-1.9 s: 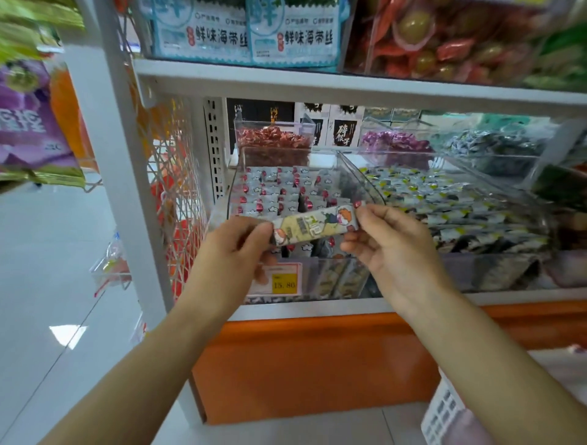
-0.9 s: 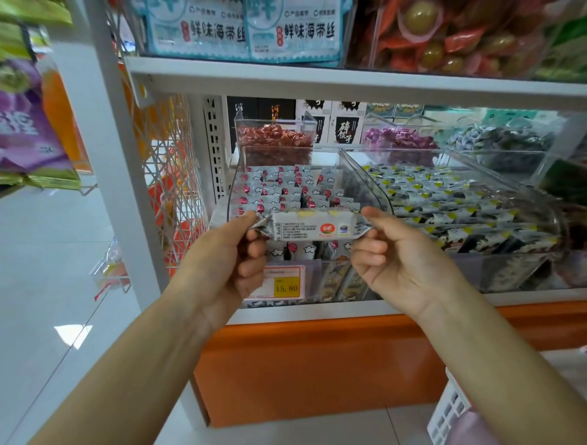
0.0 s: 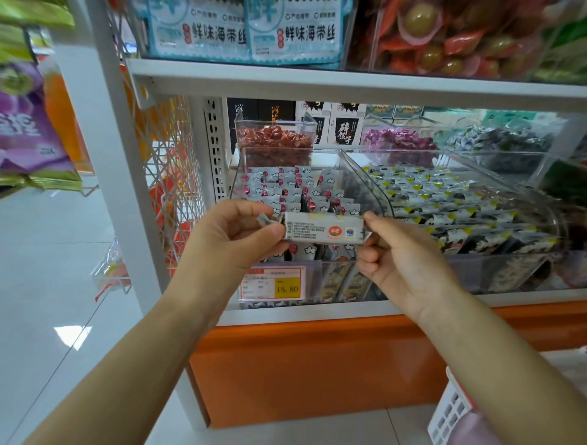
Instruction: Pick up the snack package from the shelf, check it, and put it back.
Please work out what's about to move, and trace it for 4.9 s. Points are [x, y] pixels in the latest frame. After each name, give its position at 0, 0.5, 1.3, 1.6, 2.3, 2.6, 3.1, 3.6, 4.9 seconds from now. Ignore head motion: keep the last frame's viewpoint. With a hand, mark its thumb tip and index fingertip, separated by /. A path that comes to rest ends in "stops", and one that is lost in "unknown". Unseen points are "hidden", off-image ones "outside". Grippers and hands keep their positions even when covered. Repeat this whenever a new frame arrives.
small white and yellow snack packet: [321, 228] [316, 227] [312, 224] [317, 232] [312, 240] [317, 231] [305, 214] [277, 155] hidden
left hand: [280, 229]/[274, 216] [261, 219]/[259, 230] [267, 219]/[273, 197] [271, 236]/[283, 211] [262, 223]/[276, 235] [272, 225]/[282, 227] [261, 201]/[270, 184] [274, 204]/[252, 166] [264, 197]/[254, 163]
right hand: [357, 215]/[352, 226] [359, 211]/[352, 218] [361, 219]/[348, 213] [349, 221]/[351, 222] [346, 232]/[341, 206] [355, 223]/[354, 222] [331, 218]/[333, 197] [286, 140]/[285, 138] [338, 147]/[341, 150]

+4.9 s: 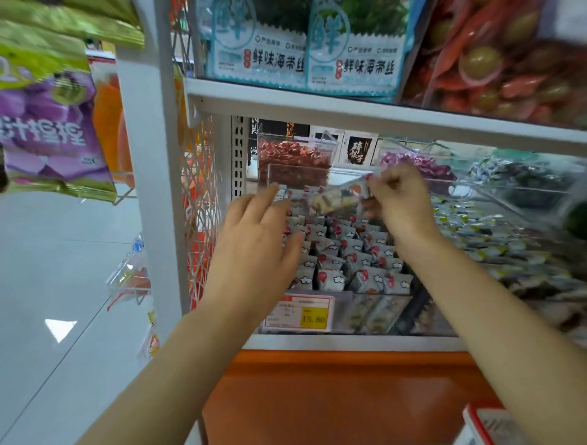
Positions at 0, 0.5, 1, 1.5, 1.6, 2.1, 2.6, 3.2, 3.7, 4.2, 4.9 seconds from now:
small white and yellow snack packet: [338, 197] [358, 253] [354, 254] [355, 256] [352, 253] [356, 253] [357, 247] [358, 249] [359, 259] [358, 225] [346, 168]
left hand: [301, 223]/[291, 186] [309, 251]/[321, 260] [295, 238]/[302, 263] [298, 235]/[303, 258] [298, 231]/[301, 251] [320, 252]/[314, 233] [306, 236]/[307, 248] [317, 263]/[331, 223] [312, 252]/[325, 242] [298, 213]/[311, 208] [333, 193]/[313, 199]
right hand: [373, 175]/[378, 179] [403, 246]/[399, 248] [400, 256]/[407, 253] [401, 253]/[395, 242] [400, 251]/[390, 241] [396, 249]/[397, 259] [404, 252]/[397, 239] [406, 248]/[392, 240] [400, 252]/[397, 249] [387, 219]/[389, 211] [353, 155]/[360, 159]

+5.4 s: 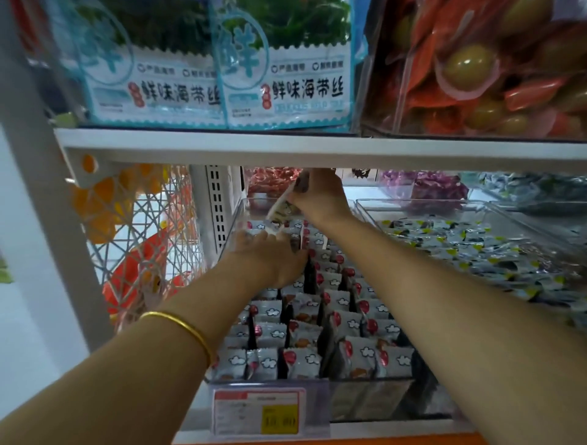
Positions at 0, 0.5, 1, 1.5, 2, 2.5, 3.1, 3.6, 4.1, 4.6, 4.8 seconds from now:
small white and yellow snack packet: [302, 364] [302, 364] [302, 364] [298, 361] [357, 344] [343, 332] [335, 339] [338, 350] [341, 357] [345, 359] [339, 361]
left hand: [307, 246]/[281, 234] [302, 272]/[284, 244] [302, 383]/[276, 297] [303, 396]/[272, 297] [286, 332]/[306, 341] [266, 303]/[282, 339] [257, 305]/[262, 363] [273, 355]/[299, 348] [266, 356]/[301, 341] [267, 345]/[304, 350] [262, 338]/[301, 366]
right hand: [287, 191]/[296, 186] [283, 209]/[273, 209] [324, 306]/[308, 295] [292, 330]/[294, 338] [420, 303]/[413, 317] [406, 314]/[404, 306] [407, 319]/[404, 316] [397, 328]/[399, 332] [402, 329]/[395, 339] [400, 327]/[403, 341] [399, 328]/[401, 346]

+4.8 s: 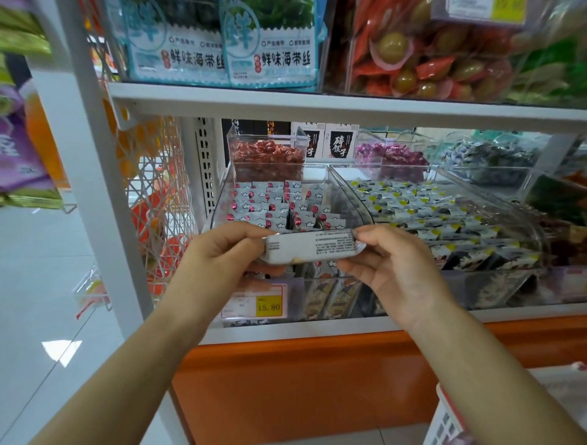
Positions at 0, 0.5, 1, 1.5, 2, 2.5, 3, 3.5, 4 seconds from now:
small white and yellow snack packet: [310, 246] [301, 234] [297, 227] [329, 231] [280, 270] stops
small white and yellow snack packet: hidden hidden hidden hidden hidden hidden [322, 218] [301, 227] [310, 221]
left hand: [258, 240]/[285, 245] [249, 236]/[270, 221] [245, 219]/[266, 223] [267, 254]/[286, 248] [257, 242]/[272, 230] [250, 243]/[269, 232] [277, 228]/[277, 210] [257, 215]/[263, 230] [267, 245]/[275, 203]
right hand: [352, 234]/[351, 239] [347, 239]/[339, 229] [341, 220]/[337, 218] [370, 202]/[366, 206] [271, 253]/[270, 255] [276, 244]/[281, 243] [359, 192]/[353, 199] [349, 234]/[339, 228] [356, 232]/[358, 218]

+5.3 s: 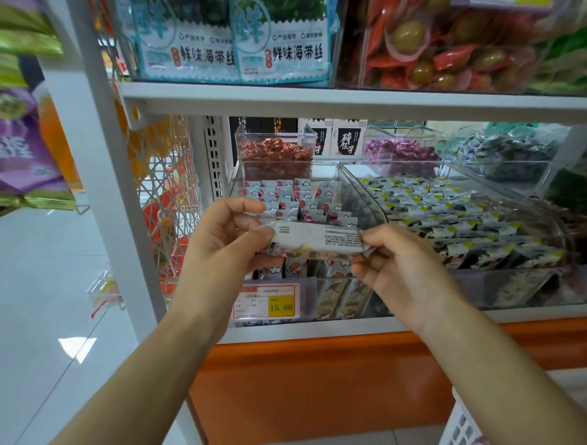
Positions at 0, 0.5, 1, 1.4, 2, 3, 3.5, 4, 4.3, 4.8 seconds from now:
small white and yellow snack packet: [316, 239] [316, 230] [314, 220] [352, 209] [304, 246] hidden hidden hidden hidden hidden
small white and yellow snack packet: hidden hidden hidden hidden hidden [307, 213] [309, 227] [313, 225] [302, 219] [313, 226]
left hand: [267, 230]/[273, 218] [263, 232]/[275, 223] [269, 236]/[281, 216] [285, 225]/[287, 204] [288, 262]/[289, 260] [279, 233]/[277, 210] [266, 215]/[278, 216] [266, 225]/[273, 210] [257, 226]/[267, 208] [266, 232]/[279, 210]
right hand: [357, 236]/[359, 240] [369, 231]/[350, 223] [368, 223]/[352, 208] [390, 202]/[390, 203] [301, 215]/[304, 216] [324, 177]/[322, 183] [347, 214]/[342, 207] [358, 209]/[343, 222] [354, 219]/[345, 220] [358, 213]/[355, 214]

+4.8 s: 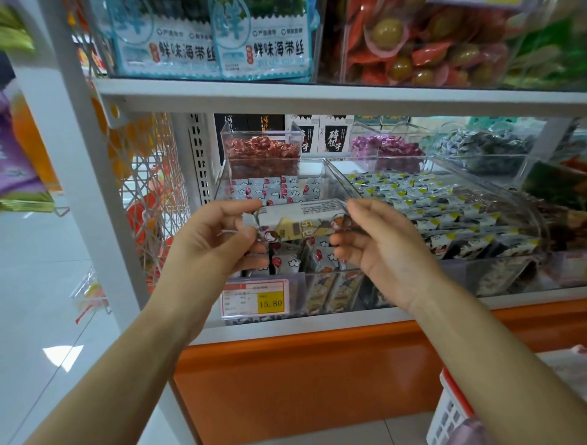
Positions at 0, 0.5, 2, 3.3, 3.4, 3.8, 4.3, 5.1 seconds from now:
small white and yellow snack packet: [299, 221] [300, 222] [284, 215] hidden hidden hidden hidden hidden
small white and yellow snack packet: hidden hidden hidden [306, 212] [306, 217] [297, 226] [304, 227] [299, 233]
left hand: [252, 229]/[265, 206] [251, 231]/[263, 207] [284, 249]/[283, 235] [263, 220]/[261, 205] [252, 223]/[269, 225] [245, 216]/[258, 237] [251, 221]/[260, 237] [253, 235]/[258, 242]
right hand: [343, 207]/[340, 208] [345, 211]/[340, 216] [272, 202]/[275, 177] [350, 196]/[344, 200] [350, 207]/[344, 209] [341, 227]/[340, 232] [346, 211]/[340, 222] [340, 222]/[331, 222]

